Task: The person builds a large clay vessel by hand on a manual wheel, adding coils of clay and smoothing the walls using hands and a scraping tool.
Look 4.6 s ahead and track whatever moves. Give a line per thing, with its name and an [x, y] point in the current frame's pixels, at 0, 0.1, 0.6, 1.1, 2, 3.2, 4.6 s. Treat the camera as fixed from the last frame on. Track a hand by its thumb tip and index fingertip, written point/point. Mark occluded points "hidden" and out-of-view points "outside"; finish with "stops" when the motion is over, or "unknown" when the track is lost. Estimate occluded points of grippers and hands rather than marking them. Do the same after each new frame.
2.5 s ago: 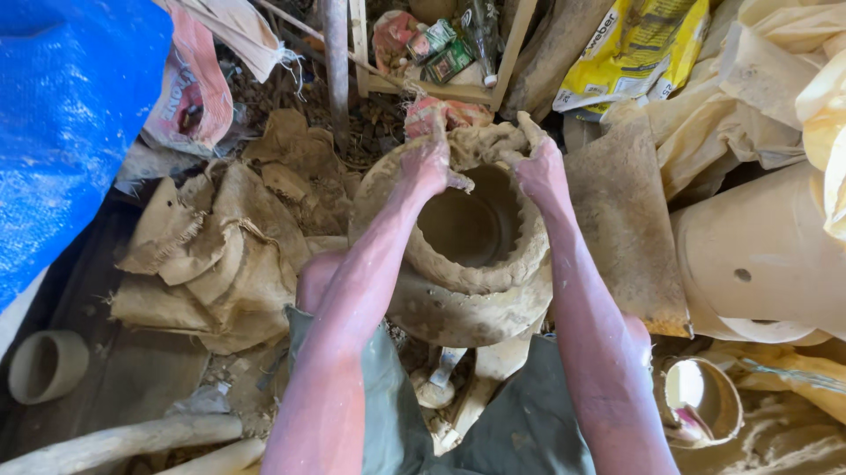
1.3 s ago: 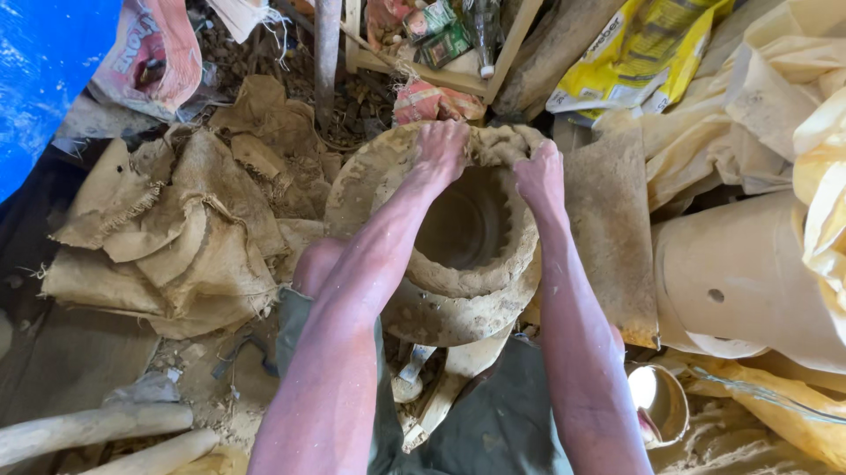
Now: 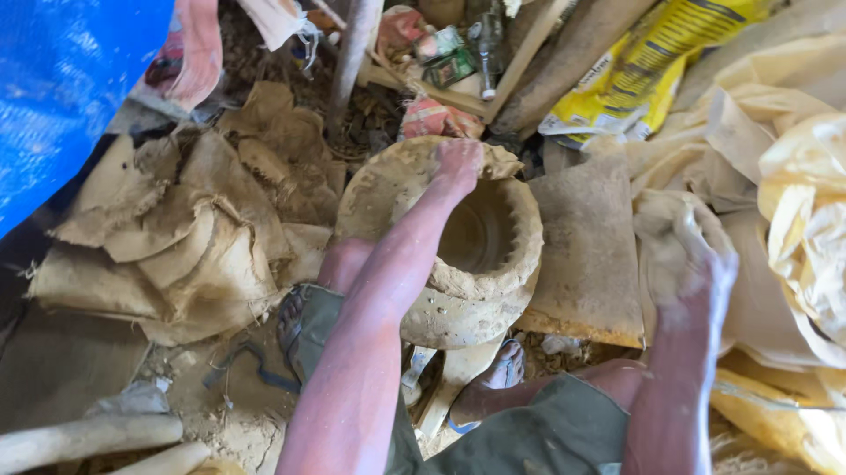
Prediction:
wet clay vessel: [471, 224] [475, 226] [496, 215] [507, 223] [497, 232] [520, 240] [512, 242]
round pottery wheel: [439, 244] [439, 244] [439, 244] [439, 244] [439, 244] [459, 247] [456, 252]
lump of wet clay: [671, 224] [749, 277] hidden hidden hidden hidden hidden
left hand: [469, 161]/[476, 157] [472, 163]/[479, 149] [497, 177]/[493, 150] [503, 188]/[488, 114] [480, 172]/[491, 141] [507, 200]/[493, 122] [513, 197]/[477, 141]
right hand: [689, 224]/[683, 203] [738, 296]/[758, 253] outside outside [731, 315]/[739, 297] [686, 357]/[695, 311] [631, 318]/[622, 293]

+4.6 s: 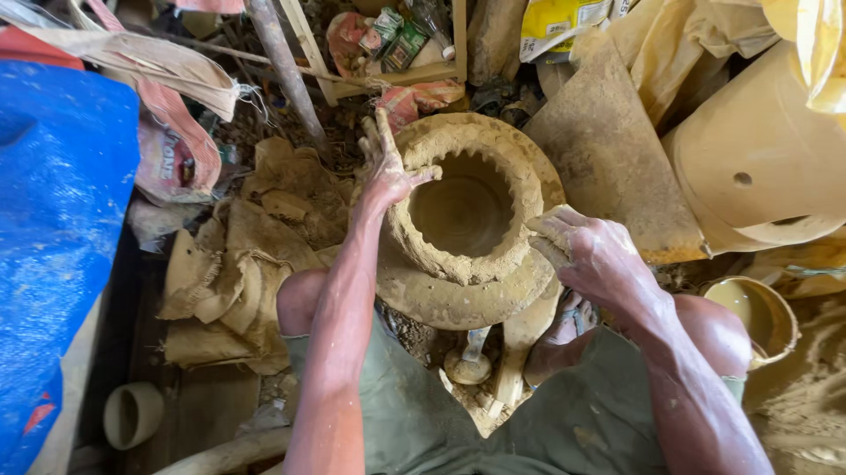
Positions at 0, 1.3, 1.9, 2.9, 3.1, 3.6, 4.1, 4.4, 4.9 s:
wet clay vessel: [461, 205] [447, 196] [445, 196] [434, 201] [444, 199] [437, 186] [451, 183] [453, 180] [459, 172]
round pottery wheel: [457, 224] [419, 216] [423, 219] [418, 227] [430, 227] [424, 216] [432, 213] [432, 212] [431, 205]
left hand: [440, 162]/[388, 124] [376, 189]/[368, 175] [372, 179]/[367, 166] [363, 177]/[338, 165] [356, 206]/[322, 200] [366, 191]/[351, 178] [401, 212]/[367, 203] [375, 179]/[355, 161] [409, 204]/[376, 194]
right hand: [542, 250]/[529, 227] [435, 161]/[442, 161] [422, 216]/[422, 210] [416, 232]/[404, 225] [416, 219]/[401, 211] [414, 221]/[405, 213] [419, 195]/[422, 190] [427, 202]/[424, 194] [422, 183]/[427, 171]

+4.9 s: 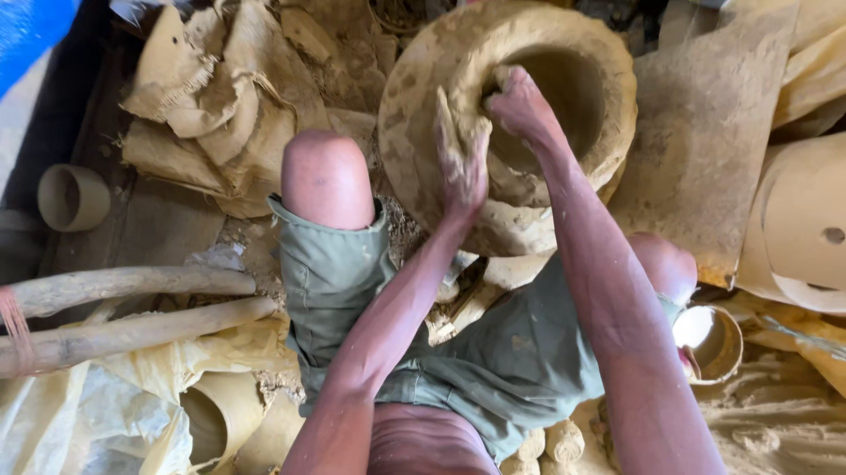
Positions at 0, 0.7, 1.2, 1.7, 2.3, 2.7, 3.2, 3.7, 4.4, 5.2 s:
wet clay vessel: [545, 108] [533, 123] [555, 126] [554, 104] [562, 120] [597, 116] [545, 99] [566, 108] [583, 112] [572, 118]
round pottery wheel: [500, 132] [496, 148] [527, 152] [534, 135] [551, 163] [589, 157] [564, 143] [574, 152] [589, 156] [578, 158]
left hand: [476, 121]/[442, 92] [474, 55]/[472, 38] [511, 47]/[507, 24] [493, 76]/[465, 59] [488, 152]/[480, 111] [540, 207]/[589, 147] [568, 175]/[575, 137] [530, 211]/[553, 140] [547, 208]/[588, 138] [532, 213]/[560, 134]
right hand: [495, 103]/[504, 91] [530, 174]/[516, 169] [810, 231]/[806, 203] outside outside/[834, 295] [642, 206]/[641, 193] [554, 202]/[568, 183] [582, 203]/[603, 172] [565, 203]/[578, 183] [554, 210]/[568, 198]

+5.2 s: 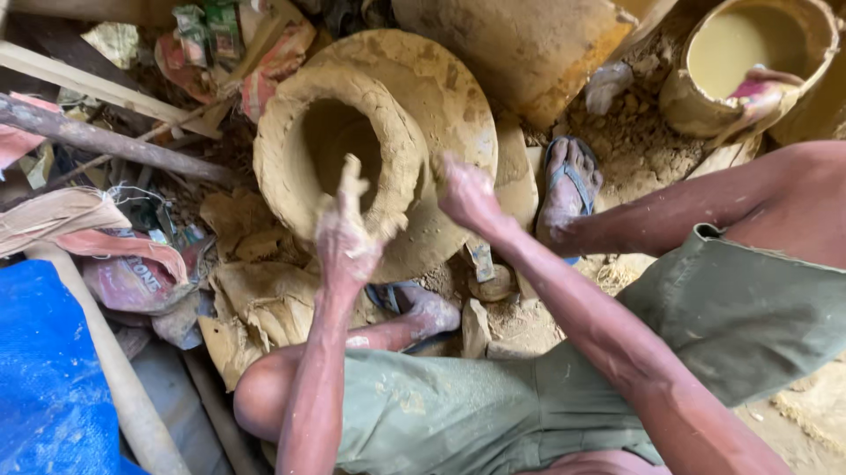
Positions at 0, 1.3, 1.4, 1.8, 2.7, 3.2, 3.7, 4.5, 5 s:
left hand: [406, 220]/[351, 165] [400, 205]/[362, 156] [405, 198]/[358, 145] [414, 218]/[371, 178] [405, 212]/[375, 164] [413, 188]/[368, 135] [408, 195]/[372, 153] [404, 204]/[353, 155] [408, 182]/[369, 146]
right hand: [448, 169]/[444, 150] [430, 189]/[423, 168] [423, 219]/[420, 216] [437, 149]/[425, 128] [452, 144]/[435, 112] [423, 229]/[420, 217] [453, 141]/[444, 125] [432, 181]/[438, 182] [441, 177]/[437, 170]

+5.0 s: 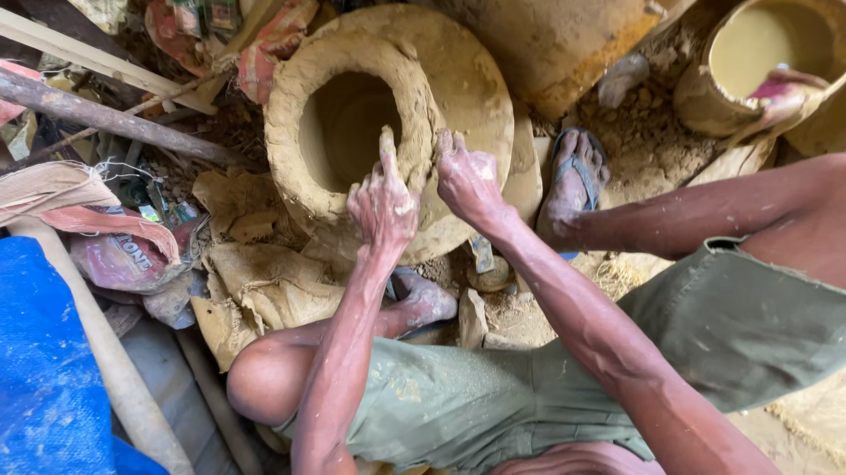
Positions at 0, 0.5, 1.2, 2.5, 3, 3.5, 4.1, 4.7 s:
wet clay vessel: [352, 129] [353, 133] [357, 127] [345, 115] [352, 111] [354, 106] [363, 125] [322, 163]
round pottery wheel: [397, 136] [394, 142] [399, 141] [381, 138] [382, 138] [377, 139] [379, 165] [344, 198]
left hand: [418, 173]/[379, 133] [422, 203]/[378, 150] [425, 160]/[367, 112] [428, 157]/[391, 130] [430, 154]/[391, 128] [430, 140]/[397, 106] [443, 152]/[402, 122] [376, 146]/[318, 124]
right hand: [451, 170]/[447, 162] [476, 153]/[467, 119] [437, 211]/[446, 214] [457, 117]/[448, 103] [501, 125]/[485, 95] [451, 146]/[460, 136] [480, 86]/[460, 58] [439, 228]/[439, 234]

